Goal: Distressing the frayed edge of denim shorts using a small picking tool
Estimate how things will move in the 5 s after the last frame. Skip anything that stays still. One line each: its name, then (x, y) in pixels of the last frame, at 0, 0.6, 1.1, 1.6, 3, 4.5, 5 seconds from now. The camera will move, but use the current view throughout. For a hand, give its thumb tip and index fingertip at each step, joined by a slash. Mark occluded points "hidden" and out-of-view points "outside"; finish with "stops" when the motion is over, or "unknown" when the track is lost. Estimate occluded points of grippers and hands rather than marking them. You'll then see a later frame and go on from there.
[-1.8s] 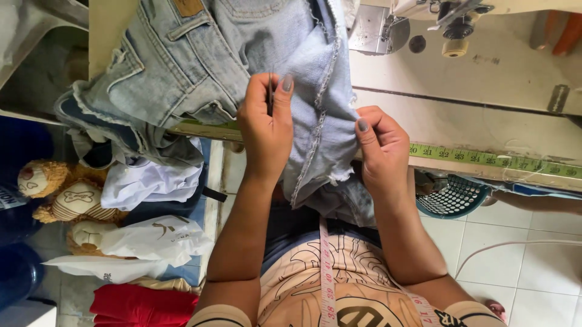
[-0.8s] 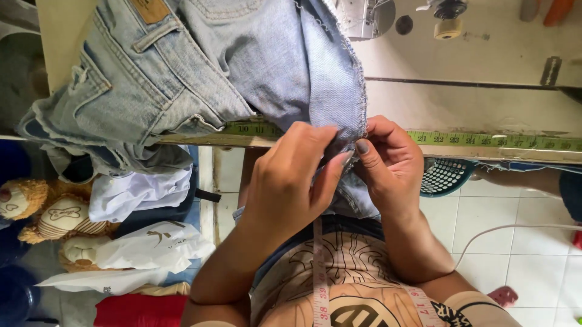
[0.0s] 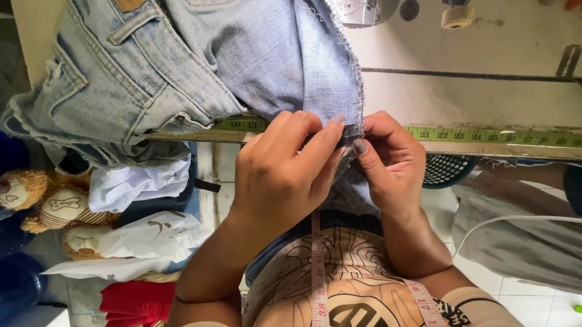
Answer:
small black thread snips: (335, 140) (323, 144) (340, 146) (327, 142) (334, 139) (300, 134) (299, 129)
left hand: (341, 140)/(340, 123) (347, 143)/(340, 132) (345, 144)/(347, 141) (341, 141)/(336, 125) (346, 138)/(336, 130) (319, 127)/(322, 126) (332, 131)/(333, 130)
right hand: (358, 142)/(355, 129) (357, 132)/(355, 131) (352, 134)/(350, 131) (349, 136)/(353, 129) (356, 144)/(360, 121) (310, 200)/(300, 194) (345, 135)/(344, 130)

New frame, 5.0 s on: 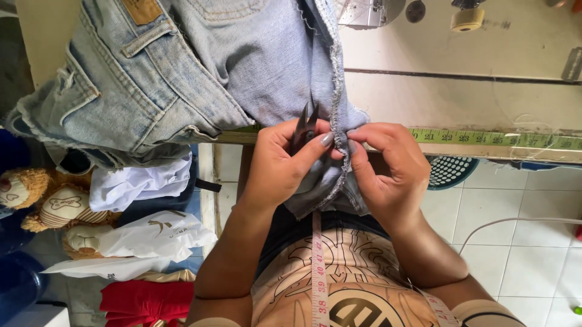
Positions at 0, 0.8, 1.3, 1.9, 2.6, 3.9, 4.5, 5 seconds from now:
small black thread snips: (304, 133) (307, 149) (307, 143) (332, 153) (334, 154) (325, 101) (303, 68) (298, 45)
left hand: (337, 135)/(338, 135) (337, 135)/(332, 130) (337, 132)/(334, 123) (341, 152)/(335, 131) (346, 152)/(342, 134) (348, 96)/(319, 113) (316, 56)/(307, 71) (303, 29)/(294, 52)
right hand: (350, 140)/(350, 134) (351, 142)/(351, 141) (342, 147)/(348, 140) (349, 149)/(350, 142) (360, 150)/(350, 145) (369, 171)/(366, 168) (388, 154)/(390, 156) (386, 140)/(384, 143)

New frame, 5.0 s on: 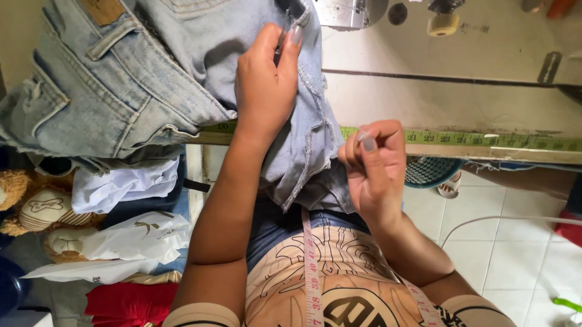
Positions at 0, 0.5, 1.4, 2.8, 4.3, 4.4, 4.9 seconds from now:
light blue denim shorts: (186, 80) (177, 77) (198, 85) (193, 89) (180, 94) stops
small black thread snips: (280, 47) (258, 44) (258, 112) (258, 103) (262, 185) (261, 183) (249, 161)
left hand: (284, 31)/(277, 54) (282, 27)/(263, 58) (274, 87)/(271, 97) (272, 115)/(253, 82) (281, 168)/(287, 160) (279, 168)/(285, 160) (284, 151)/(272, 142)
right hand: (367, 143)/(366, 146) (365, 137)/(370, 115) (333, 121)/(336, 134) (327, 143)/(322, 131) (304, 154)/(309, 143) (303, 156)/(310, 142) (306, 161)/(322, 135)

